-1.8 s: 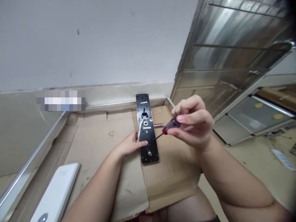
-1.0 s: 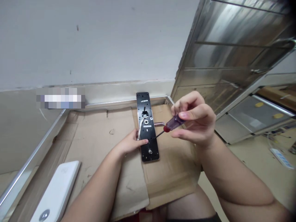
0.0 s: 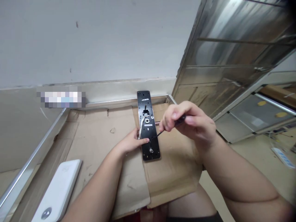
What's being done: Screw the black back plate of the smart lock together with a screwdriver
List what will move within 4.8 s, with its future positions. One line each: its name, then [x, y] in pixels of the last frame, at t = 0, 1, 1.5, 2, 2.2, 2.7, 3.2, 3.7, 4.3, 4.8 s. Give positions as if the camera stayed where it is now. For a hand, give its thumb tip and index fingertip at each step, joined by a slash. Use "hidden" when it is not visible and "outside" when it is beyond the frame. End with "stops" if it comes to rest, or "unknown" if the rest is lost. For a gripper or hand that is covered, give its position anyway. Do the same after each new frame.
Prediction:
purple-handled screwdriver: [169, 127] [174, 127] [173, 127] [173, 125] [169, 125] [178, 123] [174, 128] [172, 128] [170, 127] [167, 127]
left hand: [150, 140]/[147, 131] [150, 139]/[145, 131] [150, 138]/[139, 120] [152, 139]/[154, 132] [153, 139]/[154, 134] [154, 139]/[155, 135] [154, 140]/[156, 136] [156, 142]/[156, 137] [152, 146]/[152, 141] [156, 153]/[154, 154]
right hand: [187, 126]/[178, 119] [207, 104]/[185, 121] [212, 107]/[185, 118] [212, 99]/[186, 115] [199, 105]/[178, 113] [217, 88]/[192, 113] [218, 106]/[189, 117] [219, 107]/[189, 115] [207, 103]/[179, 124] [198, 107]/[178, 114]

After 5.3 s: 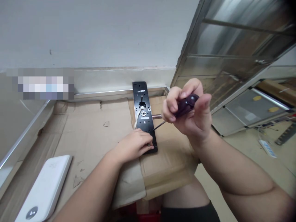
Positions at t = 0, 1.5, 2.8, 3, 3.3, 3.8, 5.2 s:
purple-handled screwdriver: hidden [170, 119] [162, 122] [161, 125] [155, 129] stops
right hand: [219, 89]/[187, 100] [227, 73]/[187, 108] [159, 110]/[159, 103] [157, 116]/[156, 111] [156, 120]/[158, 120] [155, 134]/[154, 133] [152, 125]/[148, 124]

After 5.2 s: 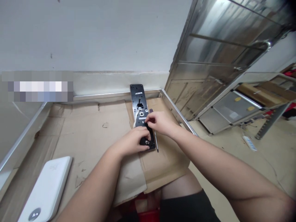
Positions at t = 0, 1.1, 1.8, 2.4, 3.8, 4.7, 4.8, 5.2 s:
purple-handled screwdriver: [154, 128] [154, 128] [154, 128] [153, 125] [158, 98] [152, 98] stops
left hand: [148, 146]/[149, 142] [141, 129]/[136, 118] [141, 128]/[135, 118] [140, 122]/[136, 118] [142, 125]/[140, 120] [144, 125]/[141, 119] stops
right hand: [150, 124]/[147, 123] [142, 124]/[140, 124] [140, 126]/[145, 120] [151, 112]/[154, 109] [166, 88]/[175, 79] [161, 99]/[162, 85] [160, 100]/[159, 85] [153, 107]/[161, 89]

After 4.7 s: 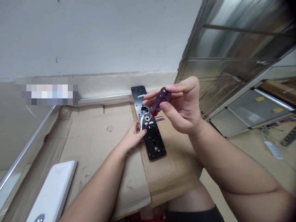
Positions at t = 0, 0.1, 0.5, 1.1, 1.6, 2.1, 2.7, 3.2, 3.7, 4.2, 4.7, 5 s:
right hand: [167, 108]/[168, 91] [166, 110]/[165, 92] [157, 116]/[167, 96] [158, 111]/[162, 98] [157, 110]/[166, 95] [158, 104]/[162, 93] [159, 100]/[166, 92] [156, 107]/[165, 94] [163, 104]/[167, 95] [155, 109]/[158, 94] [157, 111]/[157, 92] [156, 112]/[157, 94]

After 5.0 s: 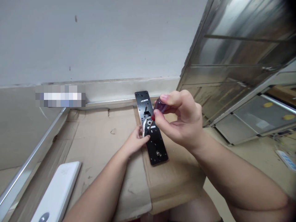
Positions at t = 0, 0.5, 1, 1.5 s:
purple-handled screwdriver: [154, 117] [155, 119] [163, 106] [167, 121]
left hand: [152, 136]/[148, 126] [152, 135]/[148, 126] [155, 142]/[147, 125] [152, 140]/[146, 123]
right hand: [158, 117]/[158, 101] [160, 119]/[162, 103] [165, 104]/[175, 80] [161, 111]/[160, 104]

